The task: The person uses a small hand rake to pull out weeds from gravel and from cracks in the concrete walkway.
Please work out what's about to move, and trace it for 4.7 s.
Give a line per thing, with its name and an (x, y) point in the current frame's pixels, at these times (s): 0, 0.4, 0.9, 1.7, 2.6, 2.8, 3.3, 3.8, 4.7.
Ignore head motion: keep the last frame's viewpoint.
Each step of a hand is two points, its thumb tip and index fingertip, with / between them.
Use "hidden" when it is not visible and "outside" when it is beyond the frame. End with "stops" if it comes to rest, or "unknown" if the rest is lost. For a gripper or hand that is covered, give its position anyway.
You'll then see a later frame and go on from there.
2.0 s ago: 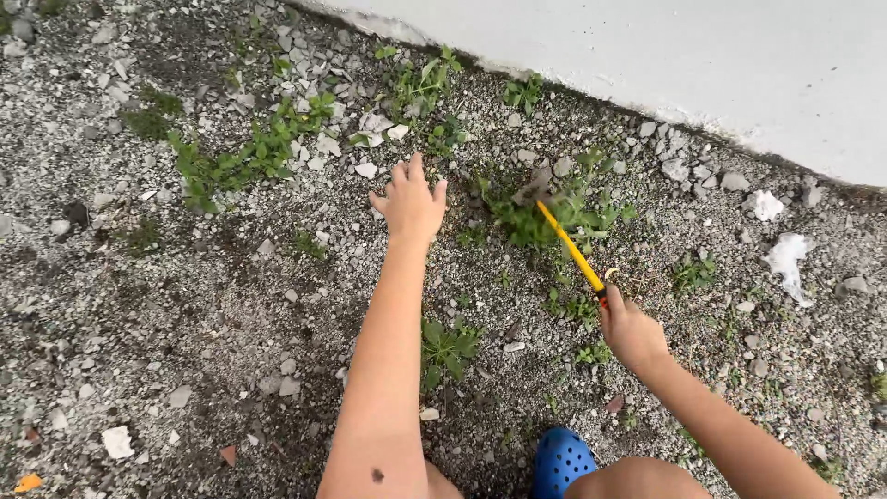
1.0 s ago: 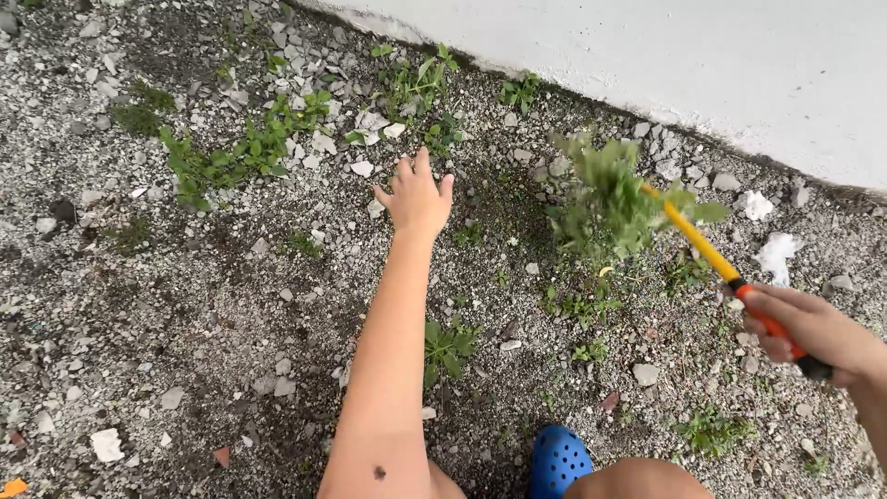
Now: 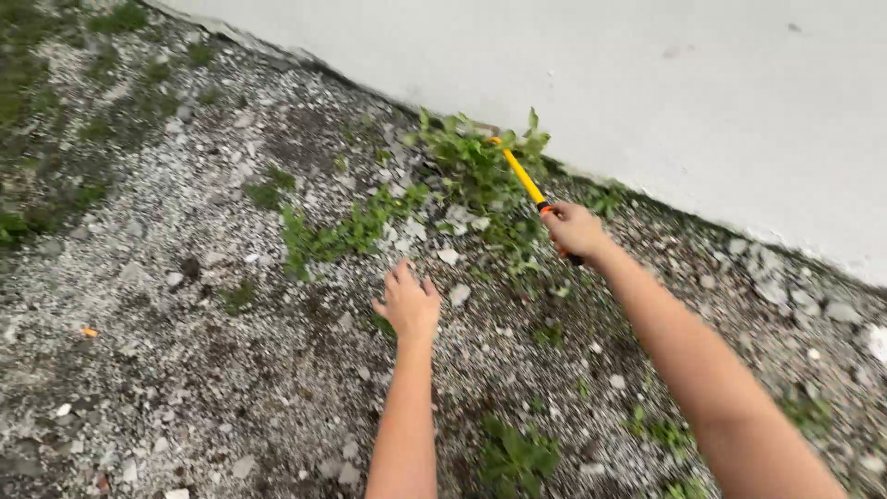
yellow hand rake with orange grip: (527, 183) (512, 204) (526, 236) (531, 198) (514, 222) (516, 239) (502, 198) (495, 207) (423, 190)
large bunch of leafy green weeds: (478, 162) (500, 176) (489, 212) (489, 167) (494, 189) (481, 202) (479, 164) (487, 174) (350, 162)
left hand: (427, 281)/(401, 263) (430, 282)/(403, 263) (433, 278)/(405, 255) (428, 272)/(399, 252) (427, 274)/(399, 253) (424, 273)/(398, 253) (417, 273)/(388, 254) (419, 273)/(390, 254) (345, 307)/(305, 296)
right hand: (541, 215)/(542, 216) (514, 235)/(525, 234) (543, 268)/(553, 268) (543, 231)/(553, 228) (520, 262)/(527, 258) (528, 279)/(537, 274) (503, 233)/(513, 232) (494, 247)/(503, 246) (452, 223)/(451, 228)

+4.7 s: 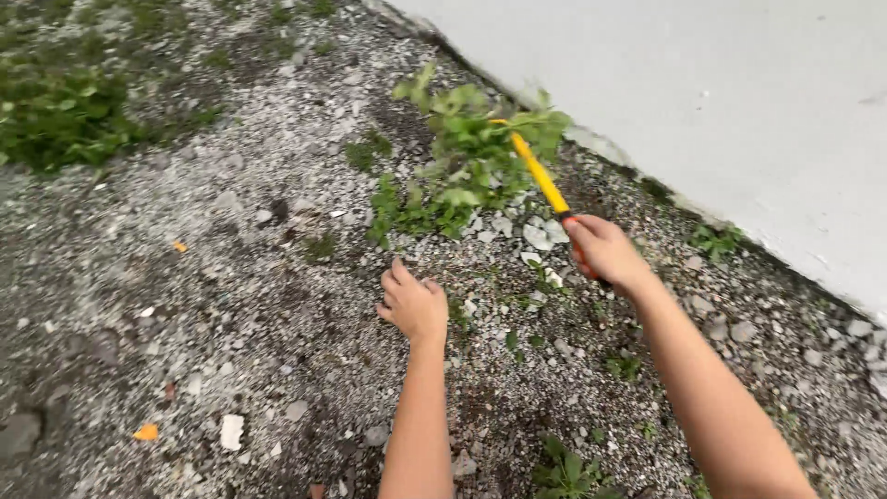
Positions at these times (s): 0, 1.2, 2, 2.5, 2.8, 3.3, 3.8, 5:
yellow hand rake with orange grip: (545, 184) (523, 232) (476, 236) (496, 237) (521, 244) (609, 249) (514, 171) (575, 205)
large bunch of leafy green weeds: (478, 139) (461, 184) (443, 203) (454, 221) (472, 222) (531, 205) (481, 145) (514, 155)
left hand: (429, 281)/(394, 260) (410, 293)/(377, 270) (423, 292)/(392, 271) (429, 291)/(398, 267) (427, 292)/(395, 268) (428, 293)/(397, 268) (440, 293)/(411, 272) (428, 291)/(395, 269)
right hand: (568, 225)/(561, 230) (550, 256)/(538, 267) (490, 275)/(501, 268) (515, 265)/(525, 269) (543, 276)/(552, 279) (641, 285)/(634, 299) (523, 204)/(531, 206) (594, 242)/(596, 255)

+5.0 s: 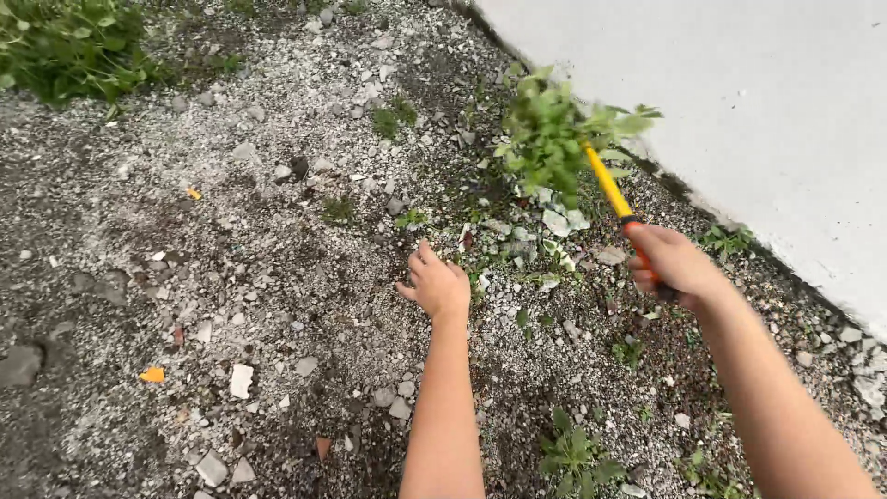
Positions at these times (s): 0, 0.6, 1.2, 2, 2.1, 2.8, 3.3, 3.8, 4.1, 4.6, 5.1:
yellow hand rake with orange grip: (613, 191) (493, 209) (553, 213) (573, 255) (585, 264) outside hidden hidden hidden hidden hidden
large bunch of leafy green weeds: (557, 134) (473, 177) (490, 190) (516, 222) (533, 223) outside hidden hidden hidden hidden hidden
left hand: (450, 266)/(419, 240) (444, 276)/(412, 249) (443, 268)/(413, 242) (464, 269)/(438, 238) (494, 257)/(461, 224) unknown
right hand: (629, 230)/(628, 243) (496, 252)/(507, 250) (579, 248)/(567, 249) (597, 295)/(594, 306) (614, 302)/(611, 315) unknown

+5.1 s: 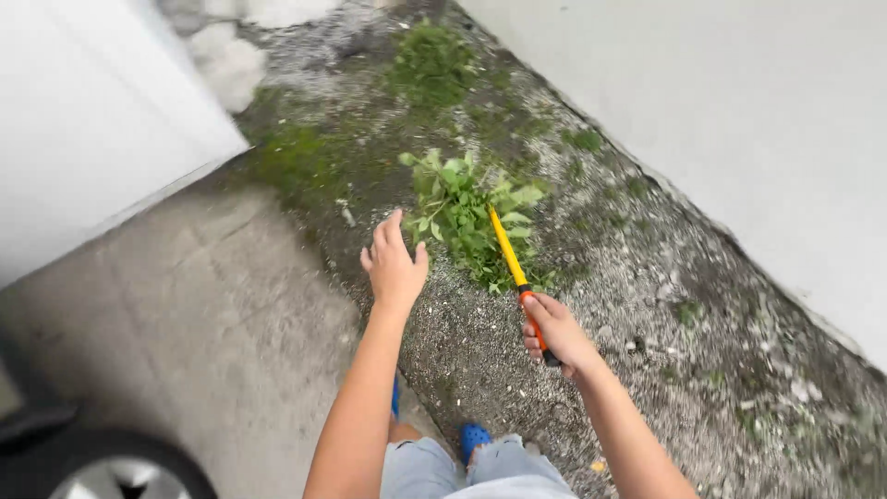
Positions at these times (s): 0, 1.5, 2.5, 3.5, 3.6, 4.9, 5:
large bunch of leafy green weeds: (467, 208) (514, 242) (515, 258) (501, 264) stops
left hand: (422, 246)/(396, 212) (488, 233)/(492, 218) (491, 250)/(499, 233) (484, 249)/(494, 236) (489, 245)/(494, 231) stops
right hand: (526, 298)/(523, 306) (492, 288)/(495, 290) (492, 301)/(500, 301) (493, 284)/(499, 286) (490, 283)/(495, 285) (490, 287)/(487, 288) (490, 289)/(487, 290)

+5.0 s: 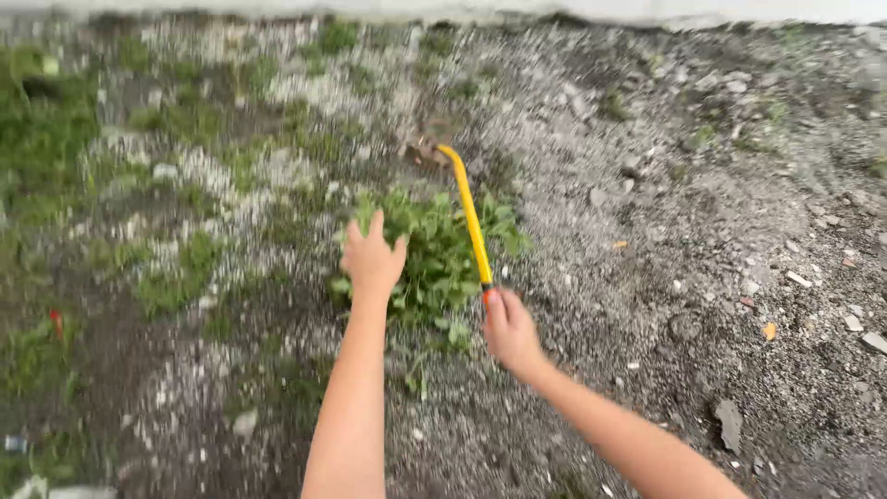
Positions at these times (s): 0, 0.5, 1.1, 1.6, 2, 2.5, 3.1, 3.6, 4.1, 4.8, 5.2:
yellow hand rake with orange grip: (473, 226) (482, 143) hidden hidden hidden hidden hidden outside outside outside outside
left hand: (401, 241)/(375, 212) (397, 208)/(362, 166) unknown
right hand: (489, 300)/(482, 308) (513, 237)/(507, 248) unknown

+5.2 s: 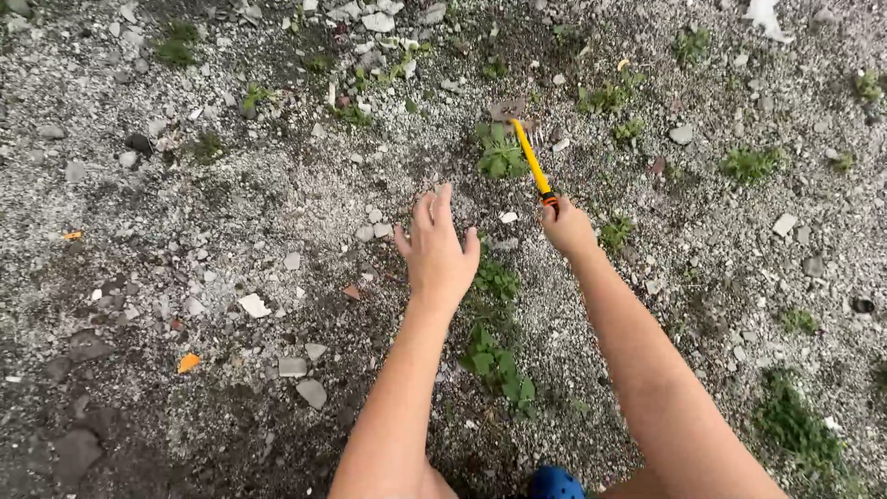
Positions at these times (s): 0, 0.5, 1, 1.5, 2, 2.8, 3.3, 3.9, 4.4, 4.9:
yellow hand rake with orange grip: (532, 159) (544, 177) (571, 184) (547, 158) (530, 158) (553, 178) (623, 177) (531, 241) (528, 278) (600, 323)
small green weed clump: (500, 152) (513, 175) (525, 180) (513, 152) (503, 150) (515, 173) (566, 169) (485, 225) (484, 257) (531, 307)
left hand: (470, 231)/(441, 185) (458, 239)/(431, 190) (457, 253)/(431, 203) (458, 250)/(432, 202) (453, 246)/(431, 203) (460, 246)/(437, 201) (453, 248)/(431, 205) (446, 262)/(426, 217) (439, 271)/(426, 225) (455, 273)/(442, 225)
right hand: (548, 207)/(559, 202) (564, 218)/(573, 219) (588, 219)/(587, 230) (557, 207)/(570, 208) (542, 215)/(558, 209) (571, 215)/(584, 221) (651, 228)/(649, 235) (557, 295)/(564, 287) (571, 334)/(580, 322) (659, 377)/(656, 362)

